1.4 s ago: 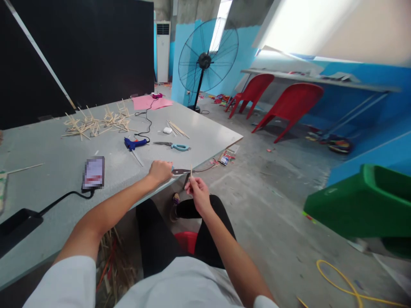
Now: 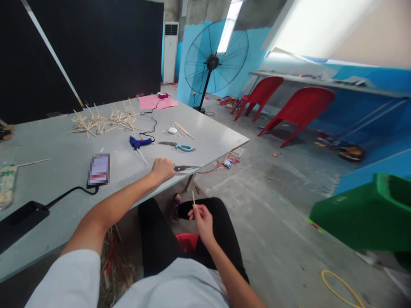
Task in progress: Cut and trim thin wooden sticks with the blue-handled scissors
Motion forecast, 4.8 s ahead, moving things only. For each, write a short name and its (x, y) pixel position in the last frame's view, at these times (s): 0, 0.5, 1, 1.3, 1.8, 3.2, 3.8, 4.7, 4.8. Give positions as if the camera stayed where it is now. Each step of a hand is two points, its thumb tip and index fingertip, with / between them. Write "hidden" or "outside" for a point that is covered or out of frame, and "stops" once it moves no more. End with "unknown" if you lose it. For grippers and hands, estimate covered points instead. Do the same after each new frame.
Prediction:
thin wooden stick: (194, 200) (192, 175) (192, 175) (192, 170) (184, 173) (197, 189) (194, 179) (190, 182) (187, 203)
right hand: (193, 207)/(192, 212) (192, 174)/(191, 178) (190, 173)/(190, 182) (191, 172)/(191, 182) (187, 173)/(185, 182) (196, 193)/(192, 203) (194, 180)/(191, 189) (191, 190)/(189, 201) (190, 203)/(188, 214)

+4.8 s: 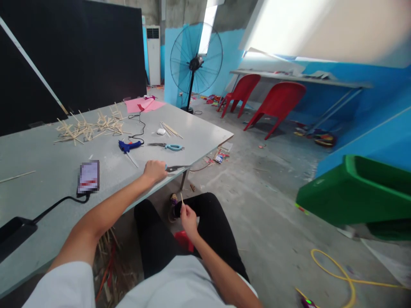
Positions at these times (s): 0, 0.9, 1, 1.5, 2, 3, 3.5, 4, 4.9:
thin wooden stick: (182, 200) (190, 174) (188, 172) (187, 202) (184, 179) (188, 171) (190, 178) (187, 172) (187, 173)
right hand: (184, 200)/(184, 211) (190, 179)/(187, 189) (188, 172)/(186, 182) (188, 201)/(187, 211) (183, 185)/(182, 194) (187, 173)/(187, 179) (188, 185)/(188, 189) (187, 174)/(187, 180) (186, 176)/(188, 182)

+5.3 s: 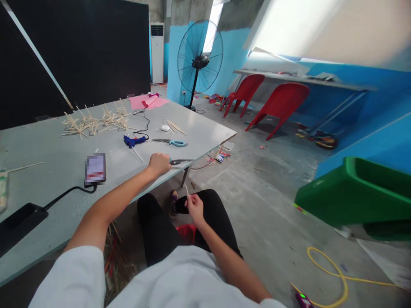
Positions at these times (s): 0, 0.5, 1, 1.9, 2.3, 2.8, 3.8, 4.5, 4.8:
thin wooden stick: (187, 192) (187, 170) (195, 185) (186, 187) (190, 167) (187, 185) (188, 167) (191, 172) (186, 168)
right hand: (189, 195)/(190, 201) (187, 170)/(188, 176) (194, 192)/(194, 198) (187, 188)/(184, 195) (190, 170)/(188, 180) (188, 188)/(188, 199) (187, 169)/(183, 173) (190, 178)/(185, 182) (184, 170)/(181, 176)

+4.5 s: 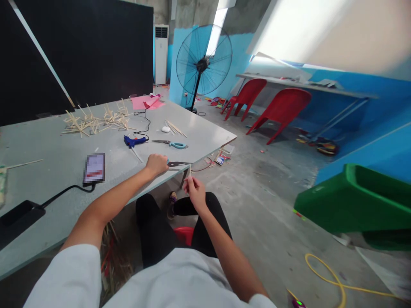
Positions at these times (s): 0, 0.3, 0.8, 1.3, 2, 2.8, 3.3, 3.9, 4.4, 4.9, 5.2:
thin wooden stick: (190, 173) (185, 169) (187, 170) (186, 188) (191, 182) (191, 179) (186, 167) (186, 164) (189, 195) (186, 169) (187, 184)
right hand: (189, 178)/(184, 183) (183, 171)/(180, 177) (186, 172)/(182, 178) (186, 192)/(183, 198) (189, 189)/(184, 194) (188, 190)/(184, 196) (188, 168)/(182, 173) (187, 166)/(182, 171) (190, 193)/(186, 198) (186, 171)/(182, 177) (189, 188)/(186, 194)

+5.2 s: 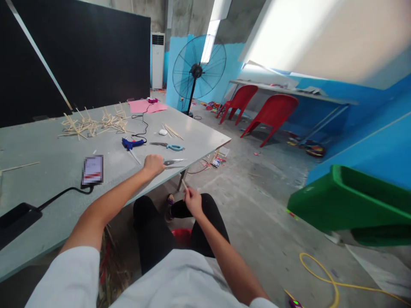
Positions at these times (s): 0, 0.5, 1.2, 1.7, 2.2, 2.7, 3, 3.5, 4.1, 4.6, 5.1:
metal scissors: (167, 163) (169, 168) (172, 170) (169, 163) (169, 169) (170, 164) (168, 166) (171, 170) stops
thin wooden stick: (185, 186) (182, 169) (181, 167) (181, 181) (182, 166) (187, 189) (193, 174) (187, 168) (186, 170) (188, 175) (187, 192)
right hand: (186, 190)/(184, 195) (181, 167)/(177, 172) (181, 168)/(177, 174) (183, 187)/(180, 191) (183, 168)/(178, 173) (186, 193)/(182, 199) (193, 179)/(186, 187) (186, 171)/(183, 173) (186, 174)/(185, 176) (188, 182)/(187, 184) (188, 196)/(186, 199)

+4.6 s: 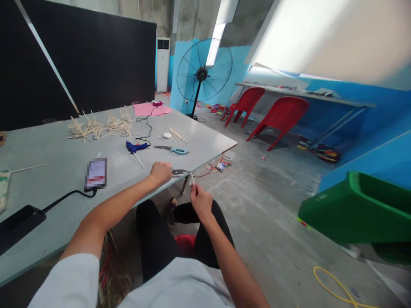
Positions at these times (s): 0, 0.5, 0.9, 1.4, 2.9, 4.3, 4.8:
metal scissors: (175, 172) (176, 172) (174, 173) (174, 172) (175, 175) (186, 178) (188, 181)
thin wooden stick: (193, 180) (191, 197) (189, 174) hidden (190, 180) (195, 210) (200, 195)
left hand: (171, 171)/(168, 170) (169, 172)/(167, 170) (170, 171)/(167, 170) (170, 172)/(167, 170) (171, 168)/(170, 167) (180, 177)/(182, 163) (182, 179)/(182, 166)
right hand: (192, 187)/(191, 188) (192, 201)/(190, 203) (188, 176)/(186, 179) unknown

